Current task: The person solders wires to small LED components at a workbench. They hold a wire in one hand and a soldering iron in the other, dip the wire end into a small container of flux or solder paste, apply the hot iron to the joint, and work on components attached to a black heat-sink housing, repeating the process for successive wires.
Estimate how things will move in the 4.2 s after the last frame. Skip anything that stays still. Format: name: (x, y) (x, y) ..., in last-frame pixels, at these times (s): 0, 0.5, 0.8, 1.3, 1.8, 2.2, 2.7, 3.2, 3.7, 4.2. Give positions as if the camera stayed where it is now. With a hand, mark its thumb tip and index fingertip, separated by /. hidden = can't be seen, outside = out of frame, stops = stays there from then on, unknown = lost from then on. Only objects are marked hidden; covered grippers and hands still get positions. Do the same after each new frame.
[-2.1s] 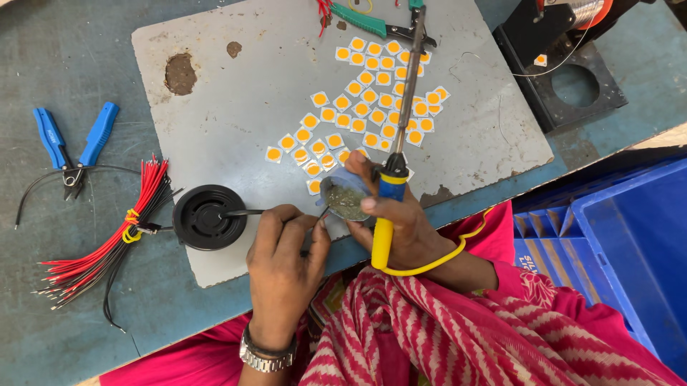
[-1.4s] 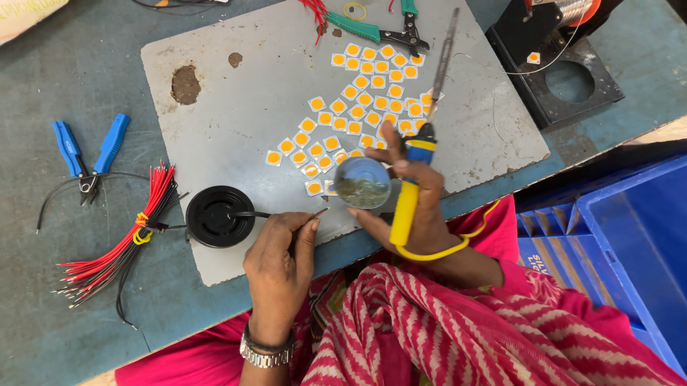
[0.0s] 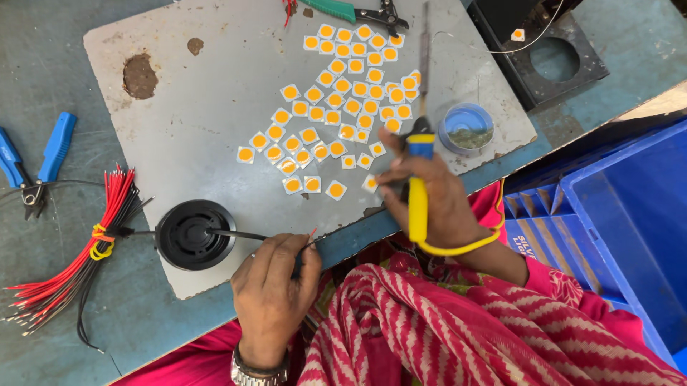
yellow and blue soldering iron: (421, 142) (350, 177) (341, 170) (330, 169) (329, 160) (330, 158) (331, 159) (394, 164) (413, 164) (440, 174)
black finned heat-sink housing with cable: (195, 235) (201, 232) (194, 231) (188, 228) (183, 223) stops
white and yellow square LED chip: (371, 183) (322, 217) (316, 218) (314, 217) (311, 213) stops
left hand: (308, 244)/(303, 238) (314, 252)/(308, 247) (307, 247)/(298, 246) (305, 245)/(295, 245) (298, 237)/(295, 225) (298, 242)/(296, 227) (298, 240)/(292, 235) stops
right hand: (386, 192)/(398, 167) (331, 231)/(331, 206) (330, 231)/(326, 203) (325, 220)/(315, 204) (324, 216)/(316, 194) (321, 219)/(314, 191) (321, 218)/(314, 190) (381, 198)/(375, 178) (419, 194)/(429, 155) (469, 189)/(457, 155)

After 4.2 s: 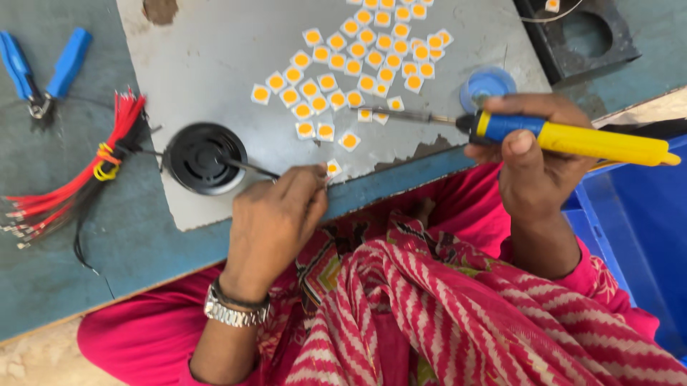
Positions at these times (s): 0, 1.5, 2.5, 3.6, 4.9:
yellow and blue soldering iron: (485, 125) (430, 161) (431, 163) (430, 161) (434, 121)
black finned heat-sink housing with cable: (205, 159) (209, 157) (212, 157) (213, 157) (191, 147)
left hand: (323, 190)/(317, 183) (322, 190)/(317, 182) (325, 191)/(323, 177) (327, 190)/(323, 179) (308, 181)/(304, 175)
right hand: (520, 138)/(504, 109) (441, 155)/(437, 146) (438, 160)/(433, 149) (439, 156)/(433, 145) (438, 147)/(448, 108)

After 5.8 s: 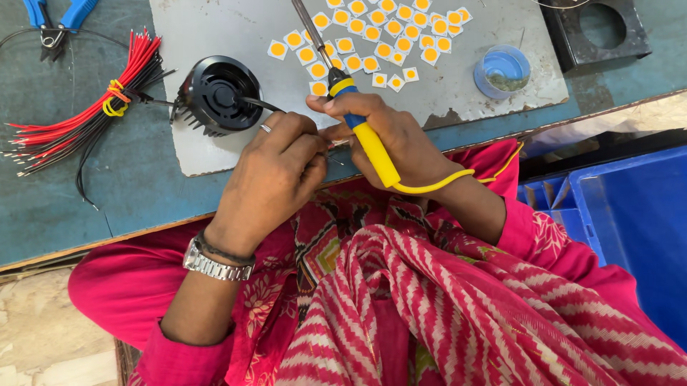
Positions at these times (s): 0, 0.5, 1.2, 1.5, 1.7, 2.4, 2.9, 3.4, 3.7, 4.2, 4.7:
yellow and blue soldering iron: (343, 89) (363, 82) (352, 89) (345, 85) (337, 88) (322, 84) (328, 77) (328, 77) (329, 78) (331, 77) (382, 87)
black finned heat-sink housing with cable: (219, 95) (215, 86) (219, 74) (219, 83) (219, 87) (216, 90) (216, 86) (218, 79) stops
white and yellow square LED chip: (338, 127) (339, 127) (333, 134) (328, 136) stops
left hand: (320, 158)/(321, 145) (321, 132)/(316, 125) (314, 140)/(323, 124) (313, 155)/(322, 142) (313, 154)/(324, 142) (313, 161)/(322, 147) (316, 168)/(316, 150) (311, 162)/(306, 150) (310, 159)/(309, 146) (308, 161)/(306, 150) (309, 160)/(310, 146)
right hand: (353, 138)/(336, 106) (368, 137)/(351, 106) (340, 140)/(337, 104) (337, 140)/(331, 102) (332, 142)/(322, 103) (328, 146)/(311, 98) (328, 145)/(317, 92) (329, 147)/(319, 94) (328, 147)/(317, 95) (330, 147)/(322, 95) (365, 120)/(365, 91)

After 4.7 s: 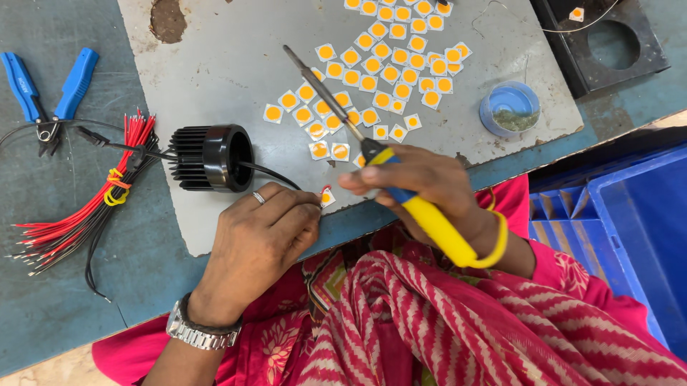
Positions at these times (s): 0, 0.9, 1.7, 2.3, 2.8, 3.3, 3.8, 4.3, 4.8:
yellow and blue soldering iron: (382, 160) (426, 196) (424, 202) (421, 202) (426, 203) (418, 207) (425, 200) (451, 176) (502, 109)
black finned heat-sink housing with cable: (211, 158) (214, 157) (215, 157) (216, 157) (214, 156) (216, 157) (216, 157) (215, 159) (186, 99)
white and yellow square LED chip: (326, 197) (327, 196) (328, 197) (330, 196) (329, 196) (329, 196) (328, 196) (326, 198) outside
left hand: (314, 224)/(313, 212) (315, 221)/(312, 215) (317, 223)/(315, 215) (319, 221)/(315, 217) (317, 221)/(313, 217) (317, 218)/(314, 216) (316, 218)/(313, 216) (310, 218)/(306, 212) outside/(22, 7)
right hand: (368, 189)/(365, 172) (443, 195)/(435, 183) (441, 204)/(430, 188) (437, 207)/(427, 191) (442, 207)/(432, 191) (434, 212)/(424, 196) (441, 207)/(430, 190) (471, 183)/(460, 164) (498, 142)/(503, 109)

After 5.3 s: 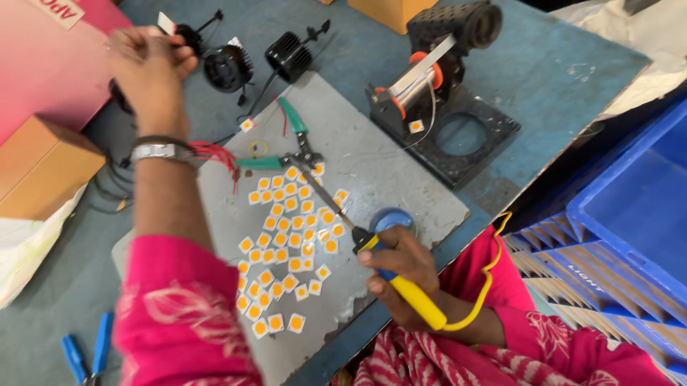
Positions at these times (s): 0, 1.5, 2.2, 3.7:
yellow and blue soldering iron: (372, 247) (366, 224) (421, 223) (431, 250)
black finned heat-sink housing with cable: (121, 94) hidden hidden (151, 71)
left hand: (151, 0)/(153, 5) outside/(283, 345) outside/(267, 335) (140, 117)/(110, 93)
right hand: (372, 281)/(368, 255) (369, 257)/(362, 224) (428, 264)/(431, 236) (426, 281)/(429, 256)

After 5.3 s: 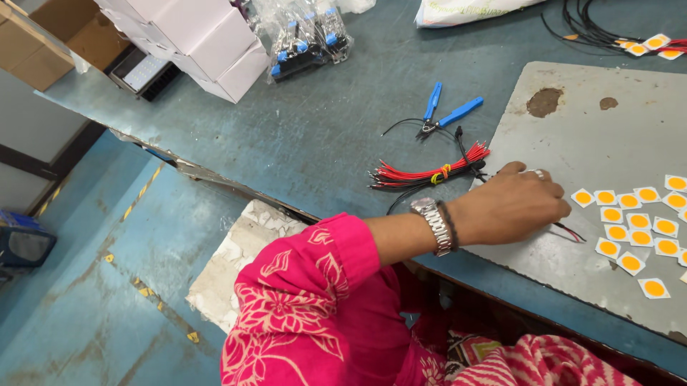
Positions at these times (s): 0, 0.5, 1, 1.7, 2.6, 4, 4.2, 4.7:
small blue flux cup: outside outside outside outside (636, 290) (632, 292) (642, 292) (630, 293)
black finned heat-sink housing with cable: (515, 198) (504, 221) (505, 236) (507, 258) (531, 254) (531, 253) (531, 256) (531, 259)
left hand: (542, 217)/(543, 217) (544, 243)/(548, 243) (556, 279)/(555, 276) (541, 276)/(536, 266) (564, 269)/(558, 261) (568, 266)/(563, 257) (565, 269)/(562, 262) (560, 272)/(555, 267)

